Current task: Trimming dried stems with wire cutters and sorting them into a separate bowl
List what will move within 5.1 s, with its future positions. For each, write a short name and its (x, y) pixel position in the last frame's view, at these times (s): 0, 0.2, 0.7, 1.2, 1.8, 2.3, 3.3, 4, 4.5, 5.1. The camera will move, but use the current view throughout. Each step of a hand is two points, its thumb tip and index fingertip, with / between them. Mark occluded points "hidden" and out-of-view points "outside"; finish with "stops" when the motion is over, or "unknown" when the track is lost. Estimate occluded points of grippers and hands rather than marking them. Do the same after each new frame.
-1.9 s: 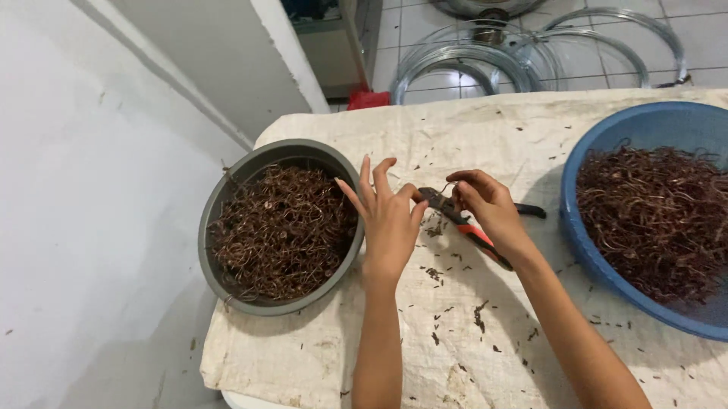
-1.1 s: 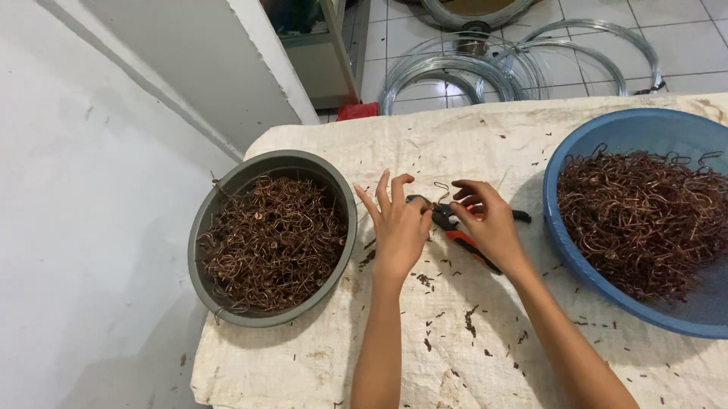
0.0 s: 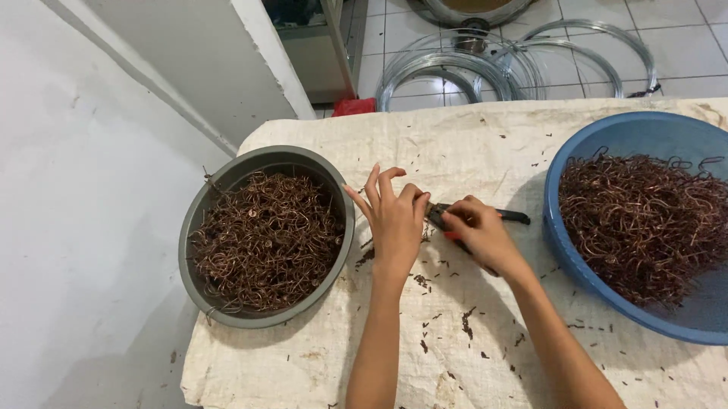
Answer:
black and orange wire cutters: (457, 222) (457, 222) (457, 222) (458, 220) (456, 209) (448, 212) (454, 201) (455, 205) (448, 205) (458, 220)
thin bent brown stem: (433, 204) (451, 199) (446, 198) (433, 192) (409, 184) (396, 182) (396, 178) (403, 188) (400, 192) (414, 190)
left hand: (428, 197)/(418, 201) (443, 196)/(429, 188) (442, 217)/(435, 213) (420, 201)/(417, 200) (404, 195)/(401, 195) (392, 194)/(388, 197) (393, 189)/(386, 190) (405, 194)/(397, 196) (404, 197)/(395, 199) (413, 200)/(404, 199)
right hand: (442, 218)/(442, 217) (455, 205)/(449, 214) (441, 209)/(441, 208) (454, 258)/(474, 207) (461, 223)/(468, 218) (444, 236)/(459, 222) (458, 228)/(475, 192) (461, 227)/(469, 210) (455, 229)/(465, 219) (445, 236)/(463, 193)

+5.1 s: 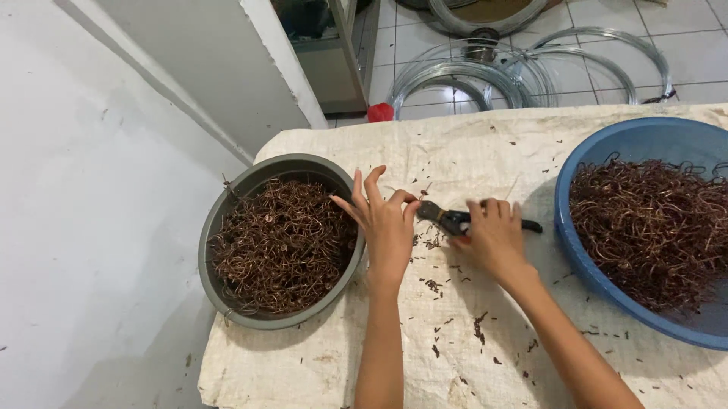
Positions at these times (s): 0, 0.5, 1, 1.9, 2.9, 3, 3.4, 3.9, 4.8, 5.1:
black and orange wire cutters: (468, 225) (469, 229) (469, 229) (469, 229) (469, 229) (469, 229) (469, 229) (469, 229) (468, 221) (478, 184)
thin bent brown stem: (423, 194) (475, 201) hidden hidden hidden hidden hidden hidden hidden hidden
thin brown stem: hidden hidden hidden hidden (383, 212) (409, 204) (462, 200) (452, 210) (446, 212) (443, 211)
left hand: (422, 204)/(414, 203) (475, 201)/(473, 202) (535, 248)/(539, 207) (300, 253)/(295, 239) (366, 203)/(373, 204) (404, 206)/(404, 196) (459, 222)/(460, 214) (453, 227)/(448, 228) (449, 225)/(442, 224) (446, 227)/(440, 227)
right hand: (454, 241)/(472, 197) (477, 211)/(489, 207) (605, 201)/(641, 193) (319, 241)/(315, 231) (388, 209)/(377, 217) (414, 207)/(401, 211) (462, 207)/(457, 202) (452, 215)/(444, 212) (479, 225)/(485, 213) (478, 208)/(485, 192)

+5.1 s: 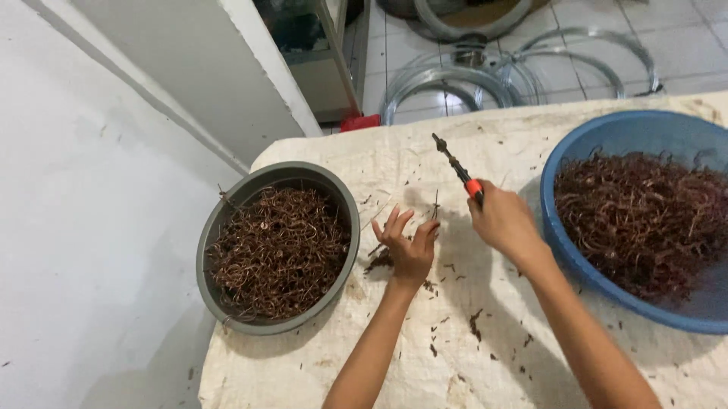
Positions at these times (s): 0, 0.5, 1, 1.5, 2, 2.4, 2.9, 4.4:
black and orange wire cutters: (469, 182) (464, 199) (473, 203) (473, 214) (473, 218) (476, 220) (477, 218) (456, 220)
thin brown stem: (436, 209) (436, 208) (431, 205) (421, 200) (421, 201) (427, 201) (428, 200) (449, 203)
left hand: (438, 224)/(433, 224) (437, 221)/(432, 221) (433, 216)/(433, 214) (427, 209)/(427, 208) (425, 209)/(422, 209) (431, 210)/(432, 208) (431, 207)/(433, 205) (446, 208)/(439, 210)
right hand: (470, 205)/(476, 189) (462, 222)/(465, 213) (476, 227)/(482, 196) (480, 240)/(490, 200) (477, 243)/(487, 212) (482, 244)/(488, 213) (483, 237)/(490, 223) (451, 220)/(451, 206)

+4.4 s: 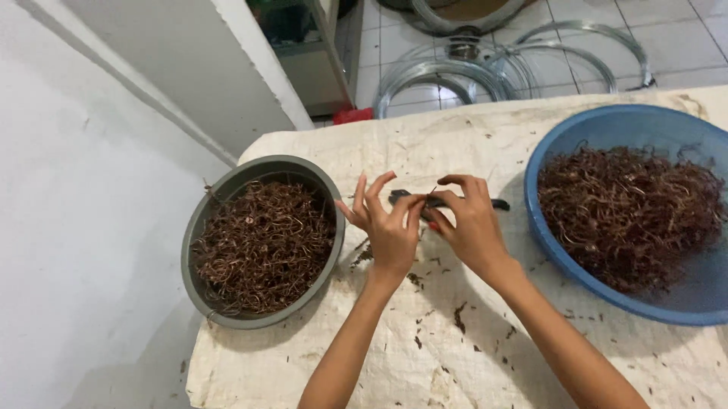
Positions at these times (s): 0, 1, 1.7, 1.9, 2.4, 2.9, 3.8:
left hand: (425, 199)/(418, 201) (465, 210)/(461, 197) (293, 229)/(295, 227) (292, 234)/(290, 228) (299, 231)/(296, 227) (285, 227)/(287, 231) (275, 225)/(273, 226)
right hand: (431, 212)/(430, 197) (496, 194)/(513, 163) (312, 234)/(313, 224) (315, 232)/(314, 222) (311, 222)/(320, 222) (312, 223)/(322, 224) (315, 226)/(323, 228)

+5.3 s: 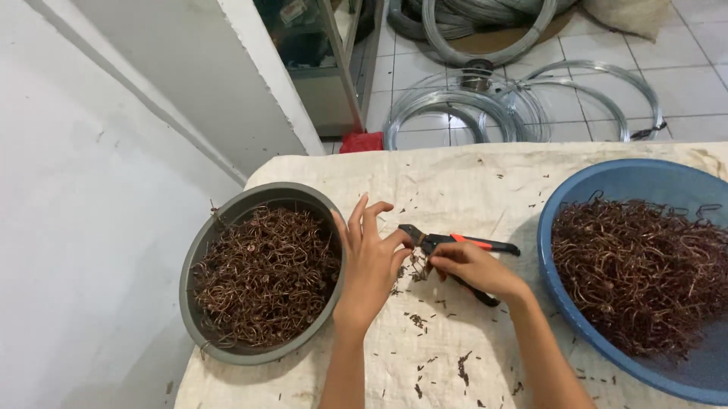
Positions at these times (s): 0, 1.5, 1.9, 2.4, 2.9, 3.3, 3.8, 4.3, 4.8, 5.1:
black and orange wire cutters: (452, 250) (452, 250) (452, 250) (452, 252) (452, 242) (445, 233) (452, 240) (465, 234) (463, 243) (464, 246)
curly brown stem: (421, 259) (442, 262) (433, 263) (420, 251) (418, 249) (402, 232) (405, 231) (409, 231) (409, 237) (411, 246)
left hand: (410, 253)/(407, 248) (434, 281)/(434, 273) (426, 266)/(426, 267) (409, 263)/(410, 258) (409, 262)/(409, 254) (398, 249)/(396, 248) (401, 250)/(398, 248) (404, 250)/(401, 247) (408, 251)/(405, 254) (408, 261)/(406, 259)
right hand: (430, 264)/(429, 272) (456, 259)/(455, 254) (451, 260)/(450, 255) (456, 293)/(480, 237) (471, 251)/(475, 236) (447, 259)/(452, 256) (442, 263)/(453, 261) (460, 267)/(460, 261) (467, 269)/(473, 230) (468, 267)/(473, 235)

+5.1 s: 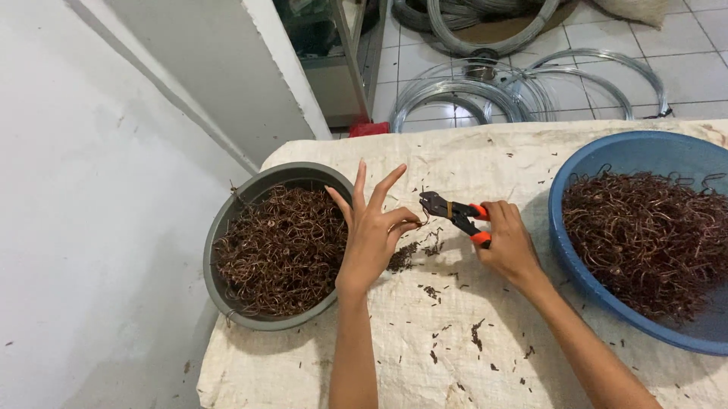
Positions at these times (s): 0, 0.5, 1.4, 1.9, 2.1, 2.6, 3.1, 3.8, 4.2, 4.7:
left hand: (423, 225)/(420, 224) (414, 222)/(410, 221) (430, 229)/(425, 224) (505, 236)/(505, 208) (521, 262)/(534, 226) (393, 237)/(380, 219) (310, 250)/(308, 238) (305, 245)/(304, 234) (310, 237)/(309, 235) (320, 241)/(315, 232)
right hand: (477, 240)/(481, 209) (476, 246)/(479, 235) (444, 232)/(442, 195) (562, 207)/(559, 211) (629, 208)/(641, 193) (419, 239)/(416, 216) (333, 260)/(330, 236) (328, 226)/(330, 219) stops

